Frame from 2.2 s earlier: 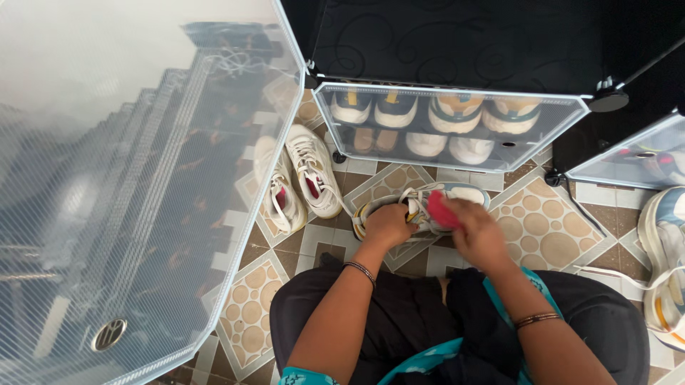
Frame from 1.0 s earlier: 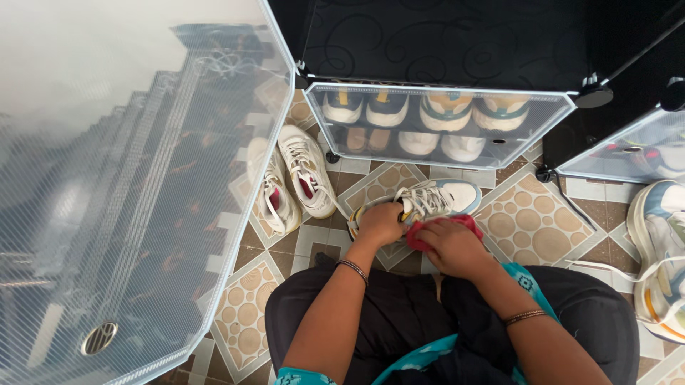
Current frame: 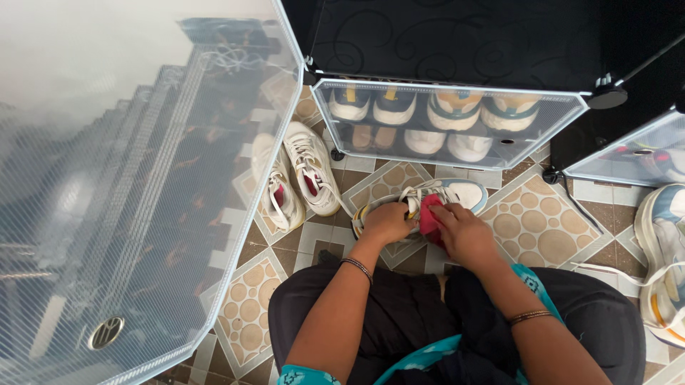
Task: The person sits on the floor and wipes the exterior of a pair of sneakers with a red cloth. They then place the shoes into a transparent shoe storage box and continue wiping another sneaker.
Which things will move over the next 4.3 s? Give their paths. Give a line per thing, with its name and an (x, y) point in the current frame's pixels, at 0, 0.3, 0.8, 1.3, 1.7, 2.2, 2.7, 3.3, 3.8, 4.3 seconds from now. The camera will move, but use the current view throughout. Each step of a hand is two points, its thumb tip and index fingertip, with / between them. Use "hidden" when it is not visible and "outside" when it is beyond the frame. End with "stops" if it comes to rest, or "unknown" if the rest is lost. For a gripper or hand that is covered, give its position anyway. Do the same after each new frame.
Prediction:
white sneaker with blue trim and yellow heel: (418, 209) (420, 208) (421, 209) (423, 211) (427, 212) (428, 212) (430, 222) (429, 237) (432, 243) (427, 247)
red cloth: (431, 217) (450, 222) (453, 226) (485, 243) (500, 257) stops
left hand: (417, 224)/(407, 218) (418, 224)/(406, 219) (420, 224)/(407, 218) (414, 204)/(407, 205) (405, 196)/(398, 196) (393, 206)/(393, 194) (395, 220)/(397, 215) (400, 233)/(402, 230) (398, 256)/(400, 243) (390, 283)/(390, 260)
right hand: (444, 225)/(437, 206) (462, 218)/(455, 200) (470, 219)/(457, 205) (508, 223)/(505, 217) (448, 234)/(455, 232) (422, 248)/(428, 243) (411, 254)/(427, 253) (422, 263)/(439, 267) (428, 285)/(440, 274) (436, 299)/(444, 278)

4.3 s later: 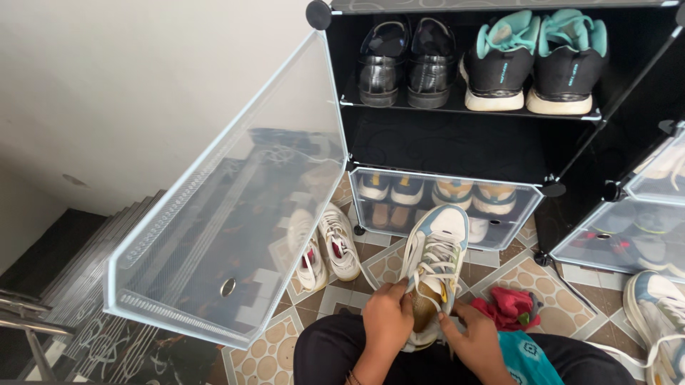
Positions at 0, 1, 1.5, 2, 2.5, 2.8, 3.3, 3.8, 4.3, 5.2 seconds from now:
white sneaker with blue trim and yellow heel: (433, 273) (398, 167) (392, 150) (393, 148) (389, 146) (386, 146) (379, 137) (376, 134) (374, 132) (384, 138)
left hand: (407, 296)/(407, 279) (374, 175)/(373, 166) (374, 138)/(372, 130) (377, 130)/(372, 125) (372, 160)/(362, 151) (384, 183)/(367, 170) (378, 173)/(363, 159) (385, 174)/(368, 155) (388, 169)/(368, 148) (389, 187)/(377, 170)
right hand: (441, 317)/(447, 302) (412, 185)/(422, 187) (411, 142)/(420, 156) (411, 130)/(420, 141) (384, 168)/(401, 129) (383, 170)/(399, 140) (375, 153)/(396, 126) (372, 143)/(392, 118) (370, 138)/(390, 115) (381, 172)/(402, 130)

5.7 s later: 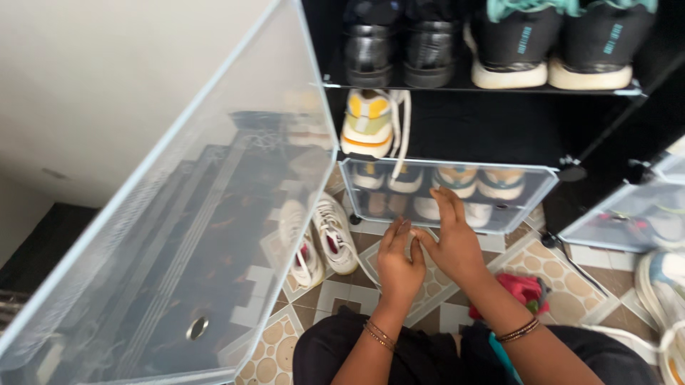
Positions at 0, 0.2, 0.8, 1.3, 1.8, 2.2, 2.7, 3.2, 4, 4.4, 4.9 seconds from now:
white sneaker with blue trim and yellow heel: (665, 310) (665, 310) (665, 310) (665, 310) (665, 310) outside outside outside outside outside (674, 358)
left hand: (413, 239)/(409, 221) (431, 251)/(429, 234) (494, 281)/(495, 266) (623, 332)/(626, 317) outside (676, 384)/(678, 367) (676, 380)/(679, 365) (681, 381)/(683, 366) outside outside outside/(606, 362)
right hand: (413, 232)/(435, 189) (434, 249)/(457, 208) (508, 289)/(537, 259) (623, 336)/(671, 317) outside outside (676, 384)/outside outside outside outside outside/(667, 379)

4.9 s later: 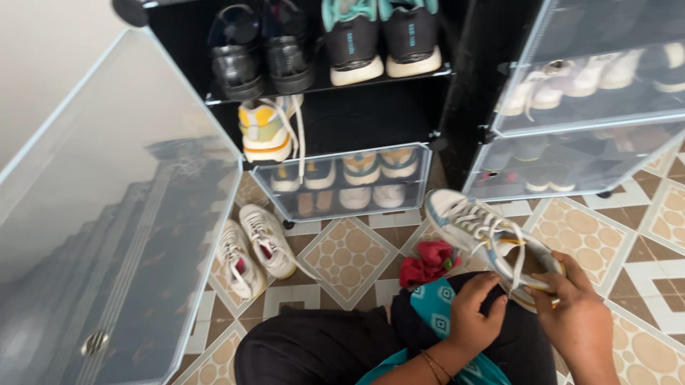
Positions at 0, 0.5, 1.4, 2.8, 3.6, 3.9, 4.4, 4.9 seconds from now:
white sneaker with blue trim and yellow heel: (493, 243) (395, 239) (334, 238) (333, 242) (334, 242) (331, 241) (335, 243) (326, 246)
red cloth: (428, 264) (428, 264) (428, 264) (423, 250) (412, 246) (411, 245) (403, 244) (389, 242)
left hand: (503, 297)/(497, 276) (410, 275)/(400, 265) (344, 247)/(334, 252) (358, 248)/(345, 232) (351, 240)/(349, 237) (366, 241)/(342, 235) (347, 237)/(339, 241) (327, 244)/(323, 240)
right hand: (533, 289)/(539, 278) (435, 279)/(438, 265) (357, 264)/(359, 255) (400, 263)/(396, 248) (376, 251)/(375, 247) (370, 252)/(369, 246) (363, 256)/(360, 251) (387, 223)/(386, 223)

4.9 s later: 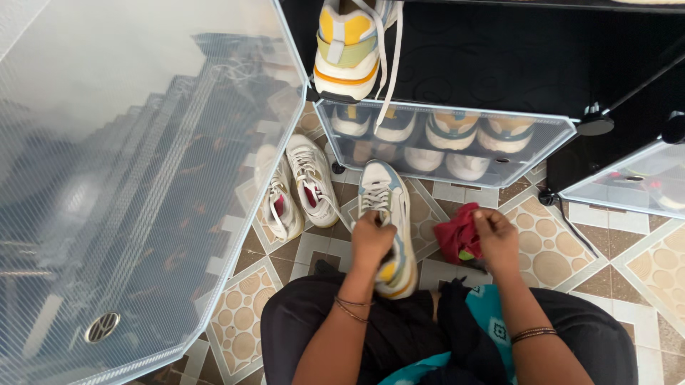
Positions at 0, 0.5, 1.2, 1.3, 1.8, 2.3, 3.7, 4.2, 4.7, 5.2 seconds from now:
white sneaker with blue trim and yellow heel: (385, 226) (393, 227) (439, 225) (430, 230) (432, 233) (430, 233) (425, 228) stops
red cloth: (460, 234) (477, 233) (492, 233) (508, 227) (473, 243) (467, 243) (461, 239) (479, 219) (461, 224) (450, 219)
left hand: (390, 225)/(383, 218) (398, 235)/(394, 224) (420, 241)/(419, 225) (419, 239)/(417, 225) (422, 242)/(424, 233) (426, 241)/(426, 230) (412, 229)/(413, 217) stops
right hand: (475, 216)/(472, 215) (489, 216)/(499, 207) (519, 215)/(530, 208) (537, 215)/(550, 209) (433, 245)/(432, 229) (439, 244)/(441, 223) (477, 235)/(481, 228) (501, 214)/(513, 208) (459, 236)/(455, 213) (451, 240)/(447, 215)

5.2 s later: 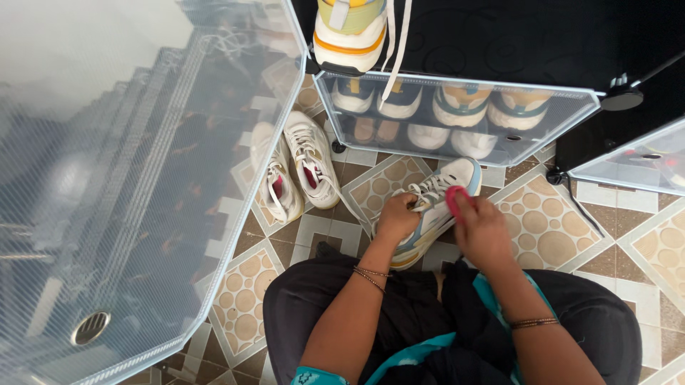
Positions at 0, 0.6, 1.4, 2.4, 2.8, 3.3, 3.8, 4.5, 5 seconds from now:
red cloth: (458, 202) (448, 207) (467, 203) (470, 193) (469, 195) (477, 195) (481, 198) (453, 212) (448, 224)
left hand: (419, 212)/(418, 199) (421, 213)/(420, 202) (419, 221)/(428, 208) stops
right hand: (458, 223)/(455, 197) (457, 226)/(447, 200) (472, 224)/(465, 199) (474, 217)/(470, 190) (478, 214)/(471, 191) (480, 215)/(475, 190) (476, 217)/(479, 189) (452, 231)/(444, 203) (447, 246)/(439, 216)

